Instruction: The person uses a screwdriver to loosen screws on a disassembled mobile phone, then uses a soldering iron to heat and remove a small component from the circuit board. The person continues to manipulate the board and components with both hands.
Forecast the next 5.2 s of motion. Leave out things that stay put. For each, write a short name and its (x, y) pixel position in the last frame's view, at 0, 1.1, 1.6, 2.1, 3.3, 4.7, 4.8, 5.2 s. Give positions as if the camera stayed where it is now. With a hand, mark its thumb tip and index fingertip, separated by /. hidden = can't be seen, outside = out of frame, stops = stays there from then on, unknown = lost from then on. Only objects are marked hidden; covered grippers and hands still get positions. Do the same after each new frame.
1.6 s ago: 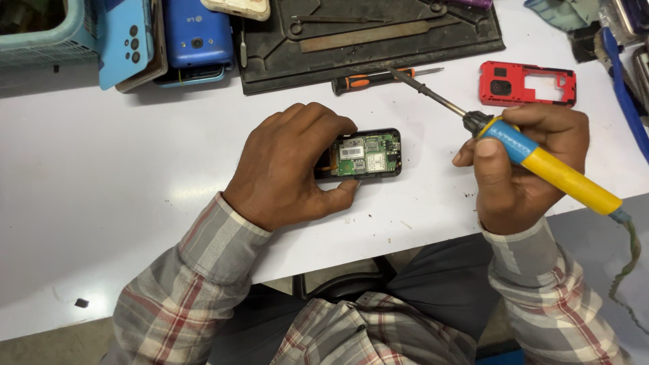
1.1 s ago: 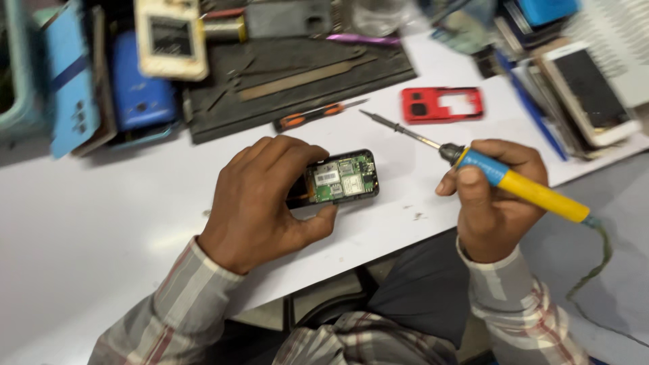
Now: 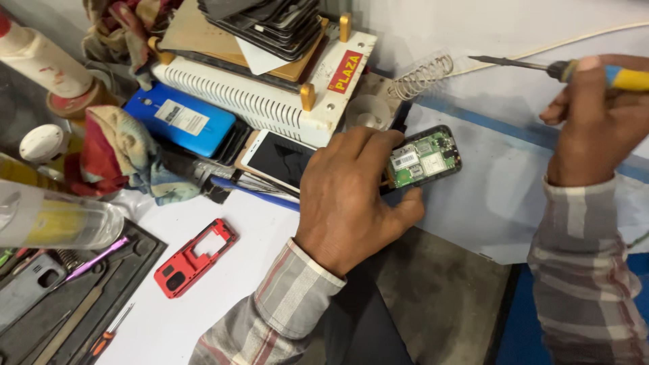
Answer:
yellow and blue soldering iron: (603, 76) (491, 77) hidden hidden hidden hidden hidden hidden
opened black phone with green circuit board: (416, 160) (350, 219) (258, 298) outside outside outside outside outside
left hand: (412, 193)/(399, 139) (346, 252)/(325, 194) (253, 343)/(216, 292) outside outside outside outside outside
right hand: (586, 68)/(584, 71) (415, 222)/(397, 147) (301, 335)/(274, 229) outside/(193, 334) outside outside outside outside

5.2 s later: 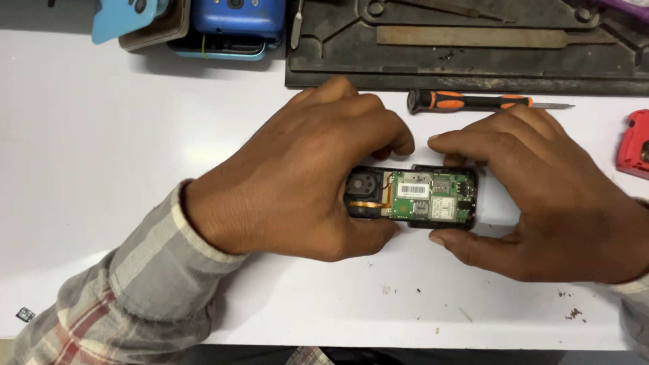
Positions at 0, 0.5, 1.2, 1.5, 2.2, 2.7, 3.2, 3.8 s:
opened black phone with green circuit board: (409, 196) (416, 197) (422, 198) (424, 198) (416, 188) (417, 189) (418, 188) (423, 186)
left hand: (382, 227)/(396, 159) (386, 222)/(395, 177) (389, 223)/(400, 178) (391, 222)/(405, 176) (382, 210)/(392, 167) (382, 206)/(391, 169) (386, 209)/(396, 171) (391, 211)/(403, 157)
right hand: (446, 238)/(442, 147) (442, 245)/(450, 177) (457, 222)/(446, 181) (468, 201)/(455, 172) (506, 178)/(487, 167) (478, 228)/(481, 177) (472, 220)/(481, 172) (479, 212)/(482, 162)

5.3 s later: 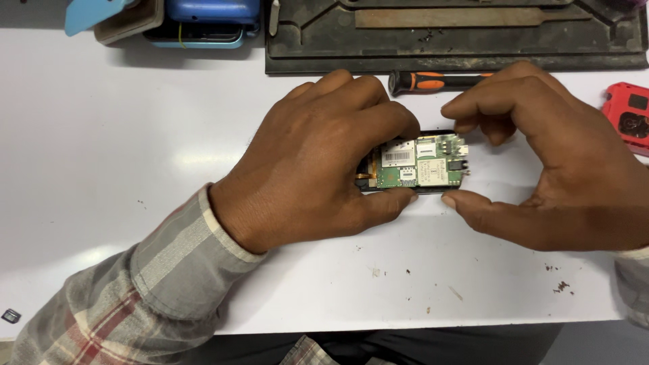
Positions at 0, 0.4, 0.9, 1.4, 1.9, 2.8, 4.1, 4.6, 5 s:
opened black phone with green circuit board: (406, 161) (404, 162) (403, 161) (415, 152) (421, 160) (418, 173) (426, 167) (419, 169) (410, 174)
left hand: (400, 198)/(402, 142) (394, 197)/(396, 140) (389, 199)/(400, 130) (405, 188)/(417, 87) (413, 178)/(418, 112) (409, 183)/(422, 157) (422, 177)/(433, 165) (405, 170)/(424, 153) (417, 178)/(420, 151)
right hand: (459, 200)/(457, 114) (460, 199)/(451, 116) (459, 194)/(447, 121) (504, 123)/(490, 89) (486, 154)/(469, 107) (470, 170)/(454, 125) (473, 168)/(463, 134) (478, 212)/(467, 92) (465, 242)/(460, 122)

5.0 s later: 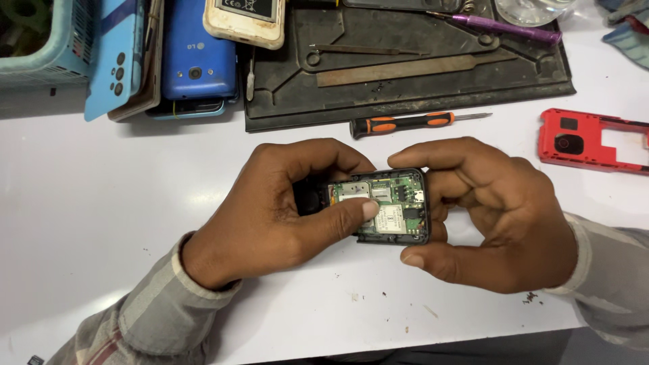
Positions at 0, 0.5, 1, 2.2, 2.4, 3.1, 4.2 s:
opened black phone with green circuit board: (365, 207) (366, 199) (371, 201) (388, 195) (386, 190) (383, 191) (395, 179)
left hand: (369, 211)/(373, 186) (371, 209)/(362, 190) (375, 208)/(364, 197) (371, 206)/(379, 199) (368, 201)/(379, 192) (366, 195)/(377, 190) (358, 202)/(363, 145)
right hand: (420, 263)/(401, 160) (431, 202)/(403, 156) (436, 187)/(410, 173) (420, 196)/(415, 170) (420, 189)/(412, 163) (426, 181)/(402, 157) (432, 164)/(432, 143)

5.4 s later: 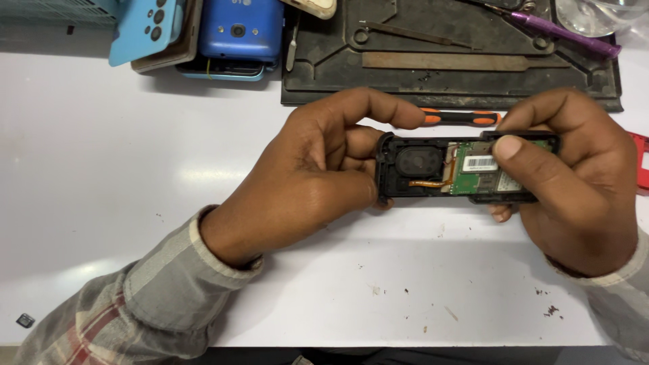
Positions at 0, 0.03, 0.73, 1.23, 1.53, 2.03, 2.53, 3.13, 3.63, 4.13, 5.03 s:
opened black phone with green circuit board: (469, 166) (470, 166) (477, 170) (472, 171) (451, 180) (430, 195) (428, 200) (426, 197) (424, 191) (424, 192) (423, 181)
purple precision screwdriver: (563, 35) (563, 35) (563, 35) (563, 35) (563, 35) (563, 35) (563, 35) (564, 33) (547, 54) (572, 33) (567, 86)
left hand: (380, 188)/(421, 124) (381, 187)/(421, 124) (390, 192)/(427, 133) (387, 177)/(418, 139) (378, 184)/(406, 151) (371, 218)/(400, 149) (372, 227)/(394, 151) (328, 196)/(339, 179) (330, 191)/(348, 165) (329, 194)/(349, 161) (330, 188)/(353, 158)
right hand: (510, 147)/(506, 133) (510, 148)/(506, 133) (524, 153)/(510, 130) (515, 152)/(503, 134) (494, 159)/(487, 144) (462, 183)/(462, 176) (490, 146)/(487, 130) (585, 69)/(587, 46) (585, 60)/(586, 65) (571, 48)/(583, 50) (525, 82)/(539, 66)

